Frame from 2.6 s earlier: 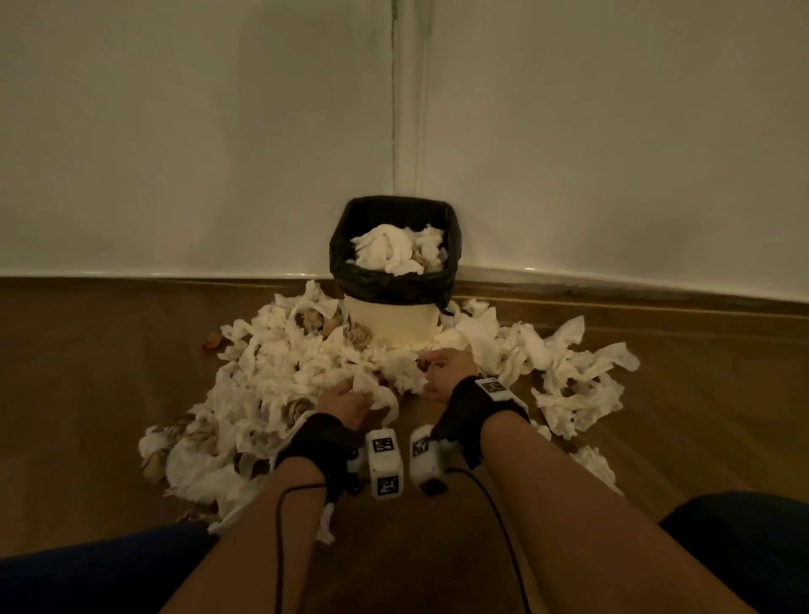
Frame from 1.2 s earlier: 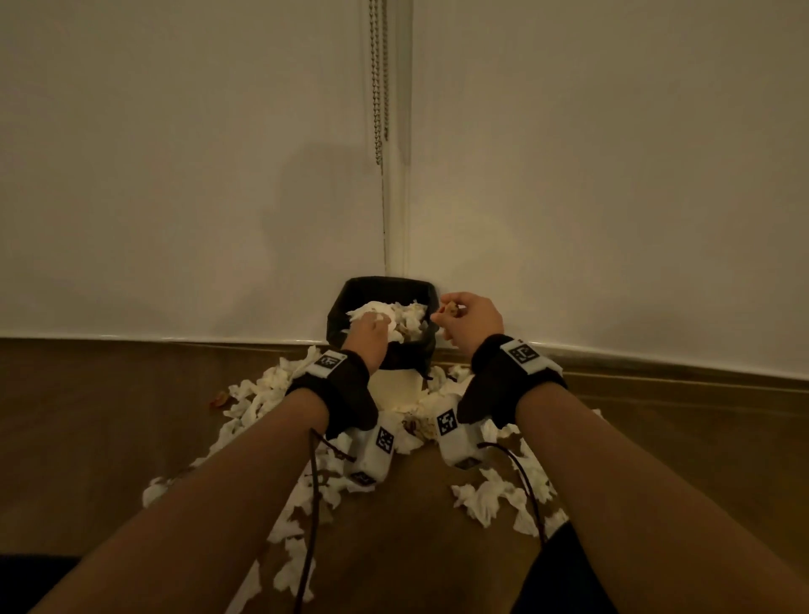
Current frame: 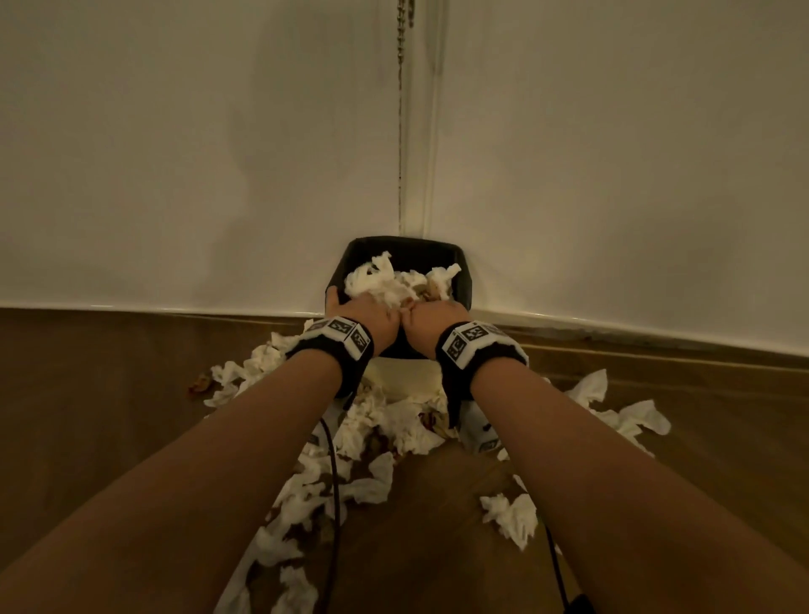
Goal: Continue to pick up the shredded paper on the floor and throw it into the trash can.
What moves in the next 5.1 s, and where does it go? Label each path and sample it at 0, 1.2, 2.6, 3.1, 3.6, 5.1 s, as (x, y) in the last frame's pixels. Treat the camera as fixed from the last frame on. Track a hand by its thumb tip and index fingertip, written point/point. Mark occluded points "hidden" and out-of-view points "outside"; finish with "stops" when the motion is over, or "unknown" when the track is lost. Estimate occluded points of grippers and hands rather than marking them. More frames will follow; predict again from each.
reddish-brown paper wad: (423, 297) (410, 311) (410, 311) (410, 311) hidden hidden
small white tissue scrap: hidden (384, 458) (357, 363) (363, 262) (391, 299) (399, 299)
small white and brown paper scraps: hidden (405, 427) (380, 365) (426, 271) (424, 295) hidden
left hand: (394, 310)/(388, 315) (374, 496)/(389, 476) (349, 370)/(356, 342) (374, 259)/(367, 251) (385, 301)/(397, 292) (437, 485)/(438, 470)
right hand: (407, 306)/(409, 316) (416, 448)/(404, 442) (376, 375)/(370, 366) (424, 266)/(423, 267) (443, 300)/(430, 294) (438, 433)/(443, 419)

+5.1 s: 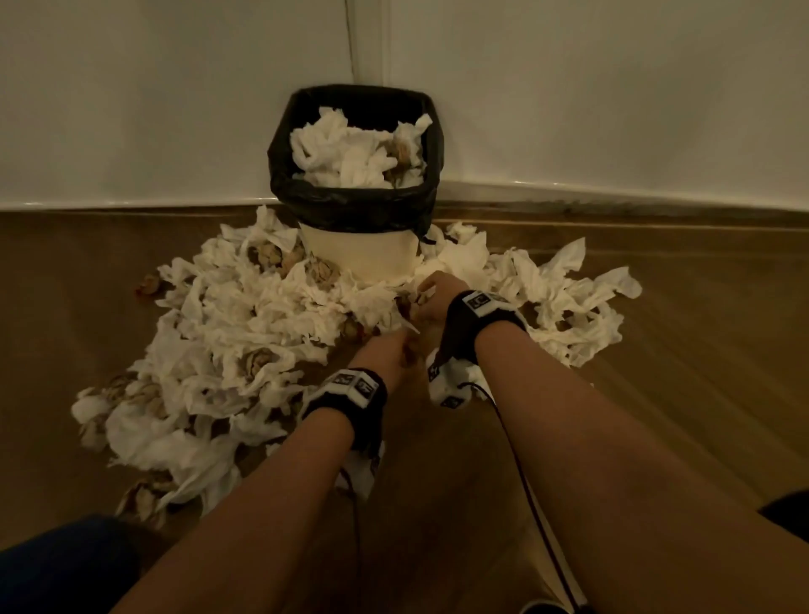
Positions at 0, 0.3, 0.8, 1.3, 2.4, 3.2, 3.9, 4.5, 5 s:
small reddish-brown paper wad: (407, 347) (406, 275) (381, 133) (356, 169) stops
crumpled tan paper ball: (422, 297) (457, 230) (434, 121) (398, 164) (400, 161) (400, 161) (400, 161) hidden hidden
bunch of white shredded tissue: (192, 462) (192, 462) hidden hidden (252, 432) (235, 438) (240, 398) (217, 54) (358, 113)
left hand: (414, 360)/(415, 348) (417, 280)/(415, 269) (388, 136)/(378, 118) (351, 171)/(357, 172) (228, 480)/(216, 440) (219, 494)/(232, 462) (167, 415)/(173, 386) (82, 23)/(99, 9) (307, 64)/(311, 61)
right hand: (413, 313)/(418, 299) (441, 231)/(446, 226) (413, 110)/(432, 95) (369, 169)/(376, 191) (270, 487)/(271, 426) (283, 462)/(273, 451) (272, 388)/(265, 360) (364, 43)/(362, 10) (421, 108)/(405, 95)

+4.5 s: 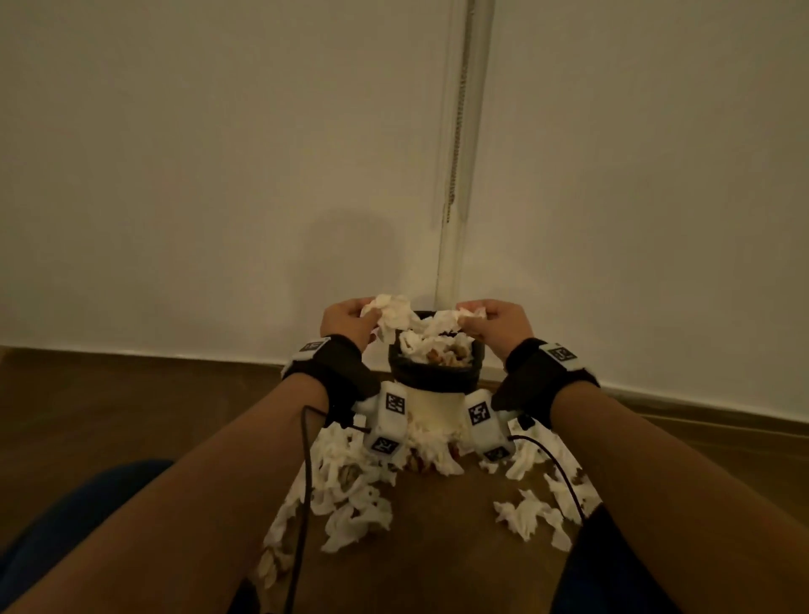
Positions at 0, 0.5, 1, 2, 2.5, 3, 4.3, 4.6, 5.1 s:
bunch of white shredded tissue: (407, 317) (442, 331) (443, 349) (433, 346) stops
crumpled brown paper piece: hidden hidden hidden hidden hidden (287, 553) (292, 522) (291, 521) (307, 512)
white tissue piece: hidden hidden hidden hidden (360, 513) hidden (361, 504) (352, 536) (394, 519)
left hand: (377, 310)/(375, 303) (425, 312)/(425, 309) (427, 353)/(434, 353) (421, 350)/(420, 344) (296, 471)/(304, 468) (303, 565)/(292, 545) (298, 544)/(302, 536) (301, 537)/(302, 533) (311, 529)/(319, 522)
right hand: (460, 322)/(459, 311) (474, 331)/(466, 326) (466, 353)/(464, 354) (447, 345)/(452, 342) (353, 409)/(358, 414) (302, 494)/(303, 499) (350, 521)/(350, 528) (360, 527)/(373, 523) (397, 520)/(398, 527)

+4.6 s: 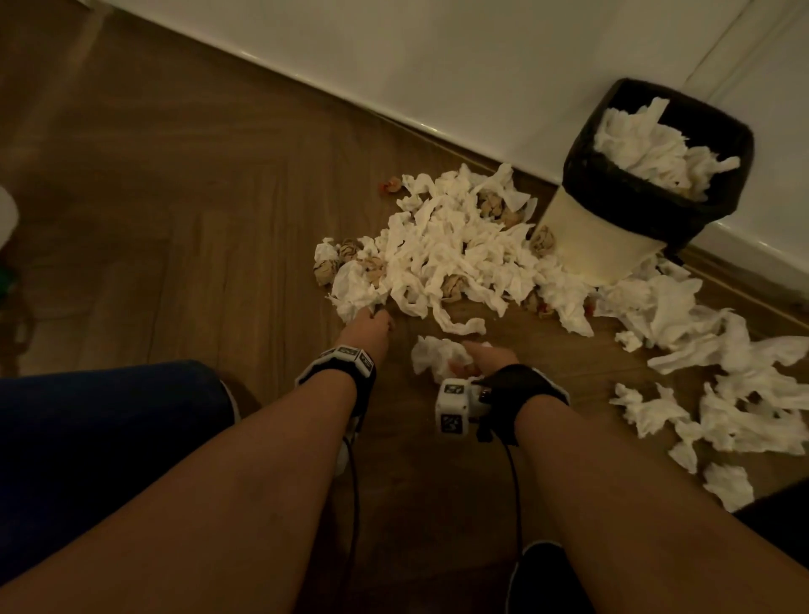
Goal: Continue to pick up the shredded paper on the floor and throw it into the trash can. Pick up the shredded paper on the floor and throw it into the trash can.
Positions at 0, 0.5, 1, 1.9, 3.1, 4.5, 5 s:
crumpled brown paper piece: (375, 313) (394, 311) (404, 321) (395, 319) (520, 206) hidden (638, 167)
white tissue piece: (440, 356) (495, 361) (494, 353) (453, 418) (633, 228) (670, 167) (681, 163)
left hand: (382, 330)/(383, 325) (394, 328)/(404, 323) (410, 329)/(415, 330) (401, 331)/(405, 332) (530, 221)/(531, 213) (642, 185)/(618, 196) (605, 198)/(606, 188)
right hand: (449, 348)/(461, 346) (495, 360)/(490, 366) (512, 376)/(496, 374) (432, 425)/(434, 412) (620, 212)/(610, 209) (660, 179)/(659, 186) (685, 177)/(675, 184)

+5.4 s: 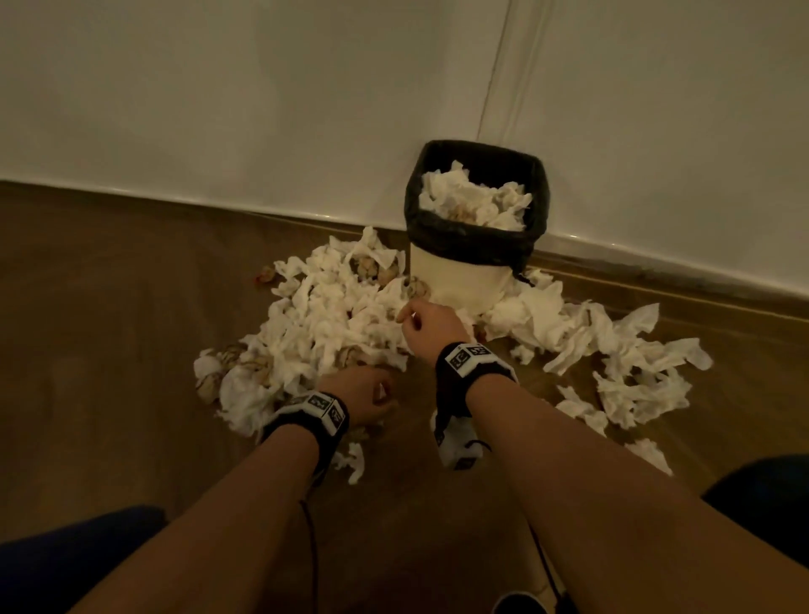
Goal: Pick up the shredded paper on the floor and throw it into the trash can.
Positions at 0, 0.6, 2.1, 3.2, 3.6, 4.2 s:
small curled white paper scrap: (351, 462) (362, 439) (403, 185) (459, 190) hidden hidden
curved white paper strip: (362, 394) (357, 394) (474, 180) (525, 186) (535, 187) (535, 187)
left hand: (396, 402)/(391, 390) (356, 452)/(361, 421) (409, 187)/(403, 179) (436, 210)/(458, 181) (340, 287)/(354, 283) (369, 386)/(374, 371)
right hand: (408, 315)/(400, 321) (366, 417)/(352, 385) (484, 165)/(486, 159) (510, 214)/(503, 193) (395, 263)/(389, 262) (385, 348)/(380, 338)

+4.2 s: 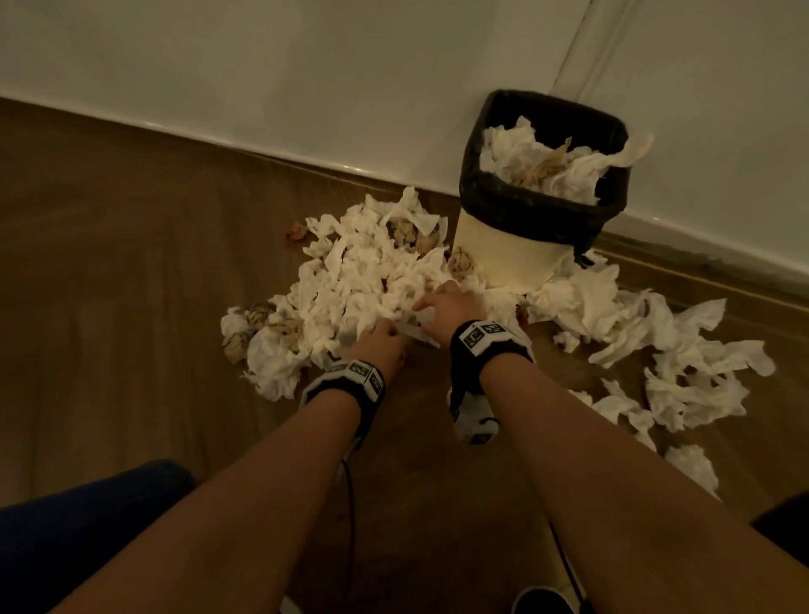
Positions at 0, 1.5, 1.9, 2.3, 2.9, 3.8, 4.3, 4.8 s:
crumpled brown paper ball: hidden (427, 239) hidden hidden hidden hidden (589, 54) (559, 113)
long white tissue strip: (415, 317) (534, 233) outside hidden outside outside (738, 80) (603, 113)
left hand: (401, 360)/(406, 344) (442, 266)/(443, 245) (593, 103)/(611, 84) outside outside (675, 10)/outside (562, 67)/(561, 51) (551, 116)/(547, 86)
right hand: (422, 323)/(415, 311) (509, 219)/(501, 233) (732, 141)/(742, 108) outside outside outside (687, 108)/(676, 81) (602, 127)/(606, 119)

